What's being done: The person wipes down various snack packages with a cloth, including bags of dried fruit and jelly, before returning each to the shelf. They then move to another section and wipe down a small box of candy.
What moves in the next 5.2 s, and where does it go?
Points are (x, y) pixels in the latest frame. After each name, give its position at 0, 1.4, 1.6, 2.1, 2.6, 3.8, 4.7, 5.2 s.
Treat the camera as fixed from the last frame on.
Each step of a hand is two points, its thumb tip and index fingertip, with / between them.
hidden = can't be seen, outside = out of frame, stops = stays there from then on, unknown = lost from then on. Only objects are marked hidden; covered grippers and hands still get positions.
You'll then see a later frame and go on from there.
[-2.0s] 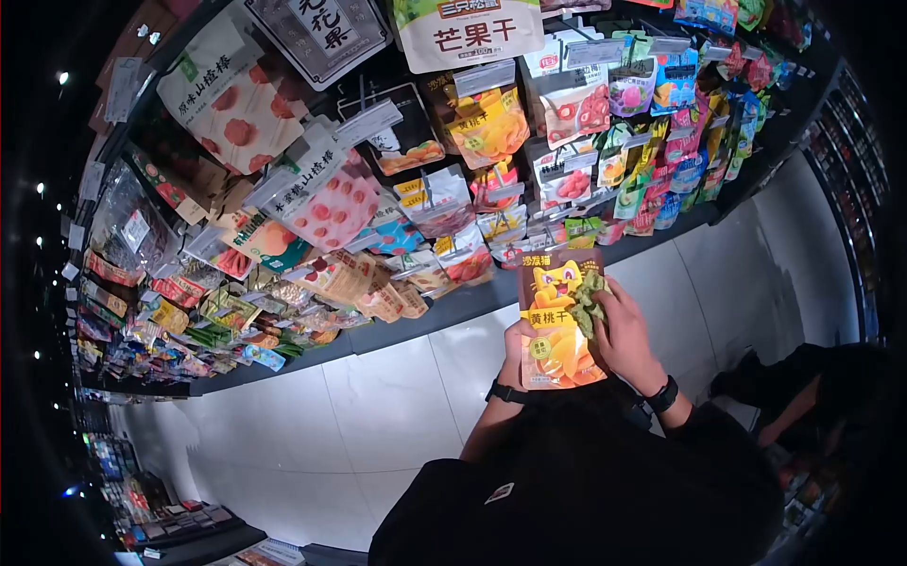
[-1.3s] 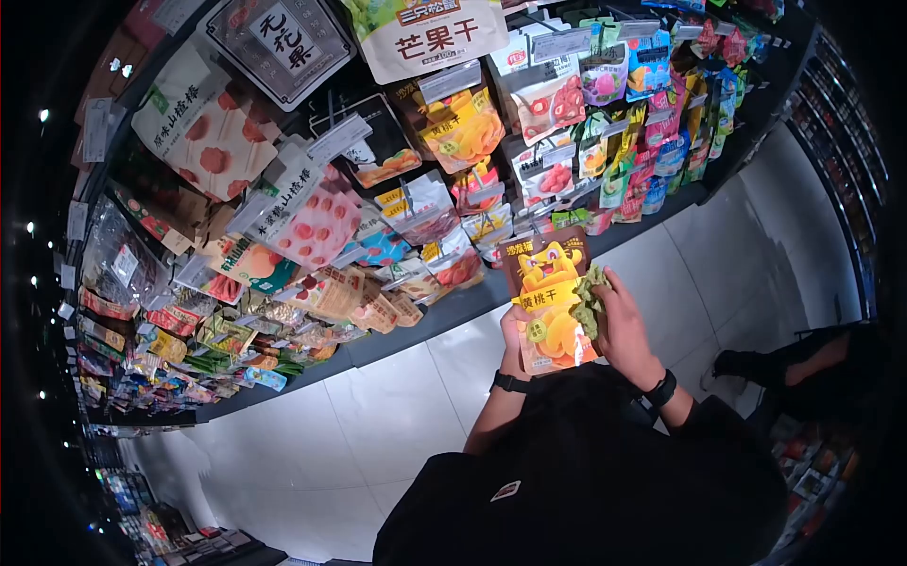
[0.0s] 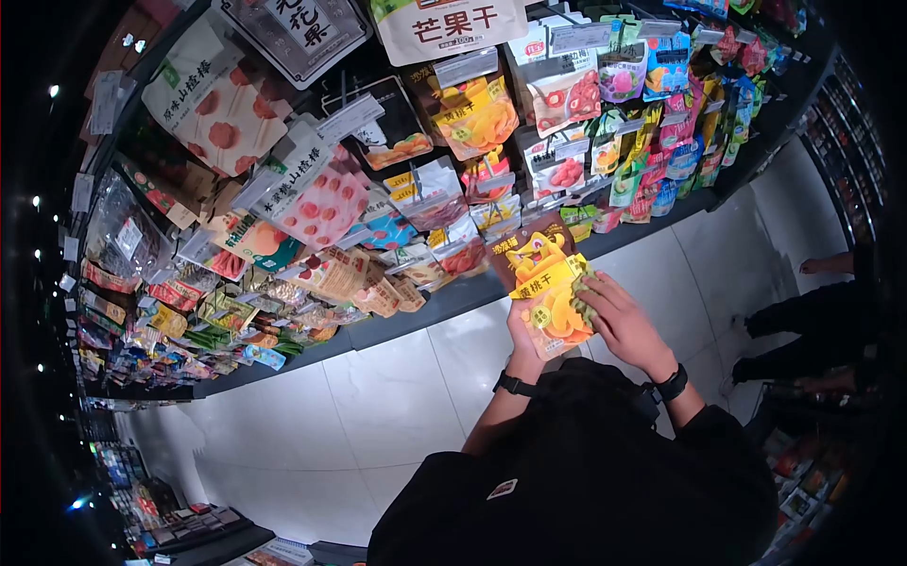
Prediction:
yellow and brown dried peach bag: (544, 286) (563, 300) (557, 294) (524, 269) (534, 262) (521, 268) (558, 286) (572, 315)
green cloth: (584, 294) (563, 253) (543, 275) (565, 283) (586, 256) (586, 278) (627, 275) (628, 276)
left hand: (531, 296)/(557, 277) (556, 323)/(577, 308) (550, 318)/(568, 302) (509, 289)/(535, 259) (515, 274)/(533, 255) (517, 273)/(530, 255) (532, 285)/(552, 274) (559, 300)/(545, 267)
right hand: (600, 318)/(589, 294) (581, 273)/(565, 251) (563, 294)/(543, 279) (574, 312)/(554, 302) (597, 275)/(584, 254) (587, 288)/(593, 259) (639, 268)/(645, 251) (637, 271)/(644, 258)

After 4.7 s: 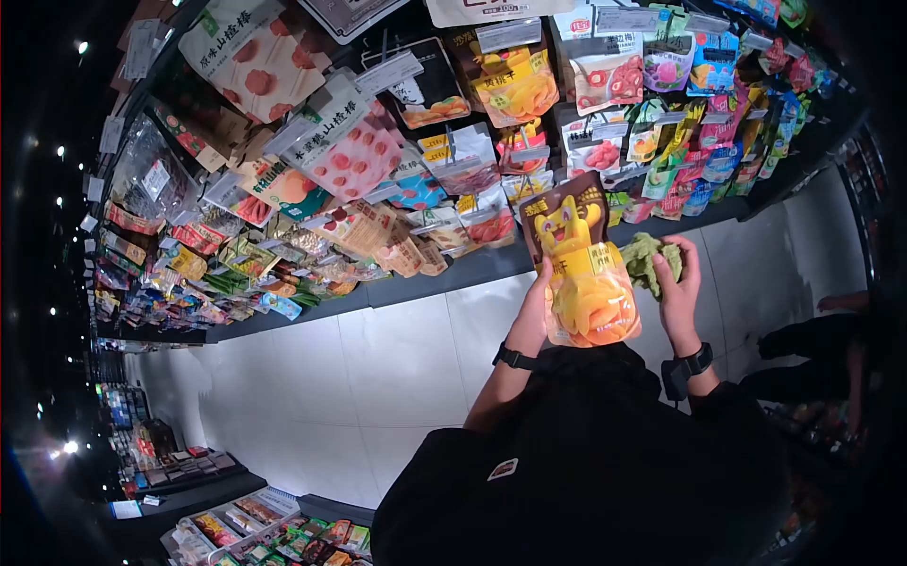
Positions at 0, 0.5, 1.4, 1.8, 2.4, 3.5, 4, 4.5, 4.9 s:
yellow and brown dried peach bag: (580, 263) (589, 294) (559, 256) (572, 269) (579, 249) (582, 266) (555, 237) (577, 277) (580, 277)
green cloth: (649, 262) (650, 263) (629, 287) (632, 270) (610, 285) (634, 242) (625, 273) (624, 267) (616, 245)
left hand: (554, 258)/(575, 251) (578, 277)/(569, 243) (557, 256)/(521, 234) (579, 265)/(552, 244) (577, 273)/(569, 247) (577, 286)/(573, 256) (556, 259)/(547, 238) (526, 260)/(574, 247) (555, 264)/(584, 254)
right hand: (661, 257)/(670, 241) (660, 259)/(668, 248) (619, 292)/(628, 273) (620, 268)/(627, 252) (601, 278)/(610, 251) (641, 249)/(642, 233) (622, 282)/(634, 264) (619, 272)/(626, 252) (593, 294)/(586, 273)

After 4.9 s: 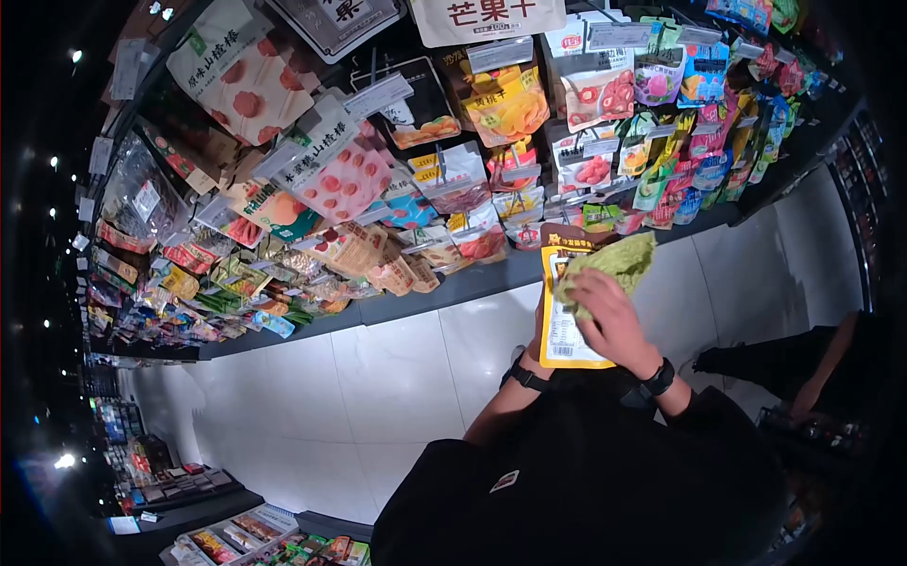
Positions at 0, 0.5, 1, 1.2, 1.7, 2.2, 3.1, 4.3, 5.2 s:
yellow and brown dried peach bag: (574, 297) (579, 303) (569, 296) (552, 277) (589, 280) (655, 283) (586, 237) (511, 125) (509, 110)
green cloth: (609, 266) (592, 259) (613, 252) (595, 287) (630, 288) (673, 313) (635, 203) (562, 121) (639, 187)
left hand: (549, 285)/(578, 274) (545, 283)/(583, 269) (528, 279)/(571, 263) (511, 270)/(547, 248) (557, 266)/(591, 247) (670, 302)/(652, 254) (589, 266)/(573, 237) (508, 131)/(493, 123) (594, 124)/(561, 100)
right hand: (587, 316)/(580, 296) (576, 307)/(567, 291) (591, 283)/(581, 259) (579, 351)/(559, 335) (615, 331)/(598, 310) (675, 290)/(663, 267) (612, 205)/(618, 191) (552, 117)/(556, 99) (647, 189)/(644, 174)

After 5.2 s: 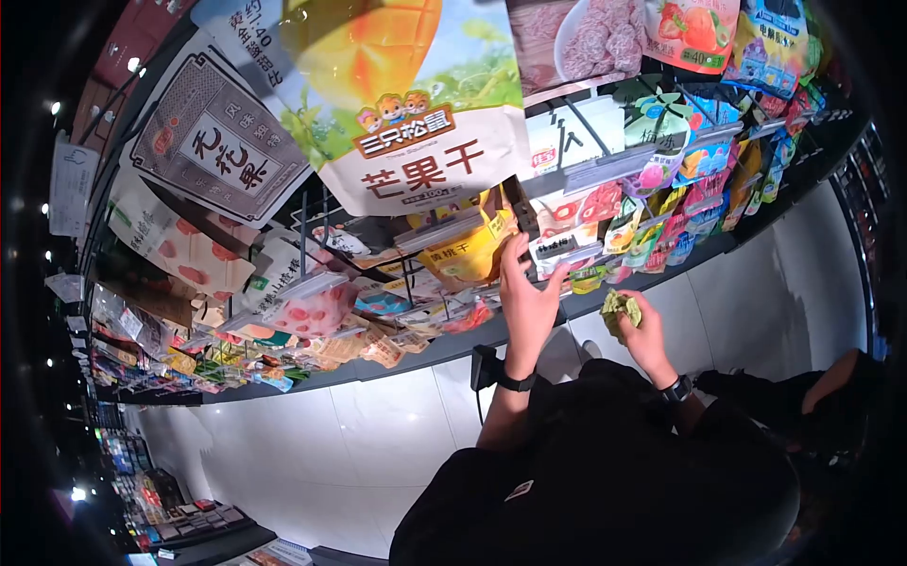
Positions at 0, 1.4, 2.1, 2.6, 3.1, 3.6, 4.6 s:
green cloth: (618, 311) (694, 336) (637, 397) (657, 412) (694, 410) (676, 400) (685, 336)
white dried plum bag: (574, 194) (627, 357) (616, 422) (645, 402) (648, 384) (649, 363) (660, 370)
left hand: (566, 262)/(528, 238) (586, 372)/(612, 352) (585, 409)/(621, 397) (636, 433)/(643, 411) (633, 425)/(652, 383) (619, 364)/(649, 351) (651, 395)/(669, 367)
right hand: (627, 313)/(625, 295) (718, 329)/(695, 308) (622, 420)/(611, 403) (635, 447)/(622, 437) (677, 440)/(666, 424) (668, 428)/(659, 409) (697, 362)/(692, 341)

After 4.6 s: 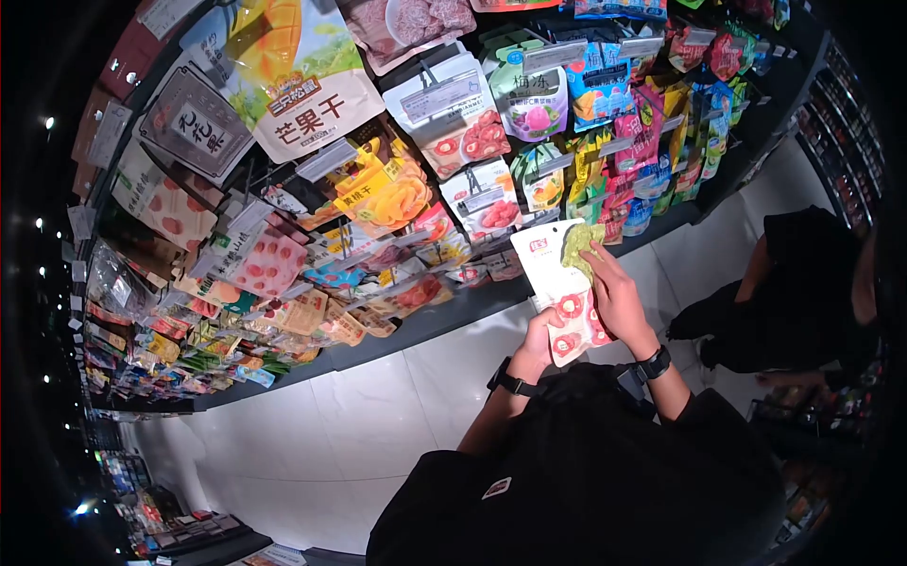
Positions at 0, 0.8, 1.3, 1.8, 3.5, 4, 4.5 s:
green cloth: (581, 250) (619, 270) (564, 283) (531, 287) (569, 296) (598, 261) (632, 240)
white dried plum bag: (564, 290) (556, 285) (554, 291) (563, 297) (531, 277) (606, 290) (589, 269)
left hand: (563, 320)/(585, 294) (545, 314)/(566, 293) (551, 294)/(557, 275) (549, 316)/(559, 295) (546, 300)/(553, 280) (595, 285)/(572, 259) (566, 275)/(533, 260)
right hand: (603, 278)/(590, 254) (635, 275)/(627, 252) (586, 316)/(574, 296) (562, 303)/(539, 288) (602, 323)/(567, 304) (618, 284)/(601, 263) (623, 249)/(620, 236)

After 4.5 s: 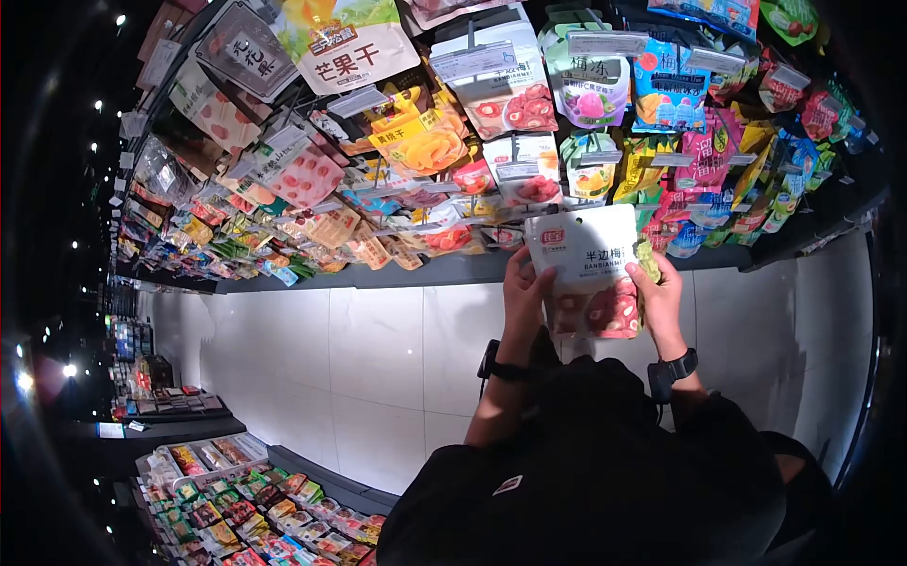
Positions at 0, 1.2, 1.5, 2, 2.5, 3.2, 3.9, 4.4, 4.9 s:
green cloth: (646, 262) (573, 140) (569, 144) (565, 129) (567, 133) (596, 128) (614, 129) (661, 159) (679, 178)
white dried plum bag: (587, 275) (506, 107) (503, 113) (504, 109) (503, 107) (500, 92) stops
green and purple jelly pouch: (590, 83) (590, 83) (590, 83) (590, 83) (590, 83) (590, 83) (584, 88) (611, 131) (601, 218)
left hand: (562, 271)/(539, 245) (469, 105)/(469, 109) (467, 114)/(465, 116) (465, 103)/(463, 105) (462, 100)/(462, 103) (479, 117)/(457, 94) (625, 220)/(587, 64) (550, 147)/(568, 133) (570, 221)/(606, 216)
right hand: (633, 267)/(636, 253) (563, 137)/(570, 132) (558, 146)/(566, 137) (554, 131)/(562, 126) (556, 130)/(563, 127) (599, 122)/(606, 99) (611, 114)/(615, 104) (656, 129)/(641, 116) (700, 156)/(691, 148)

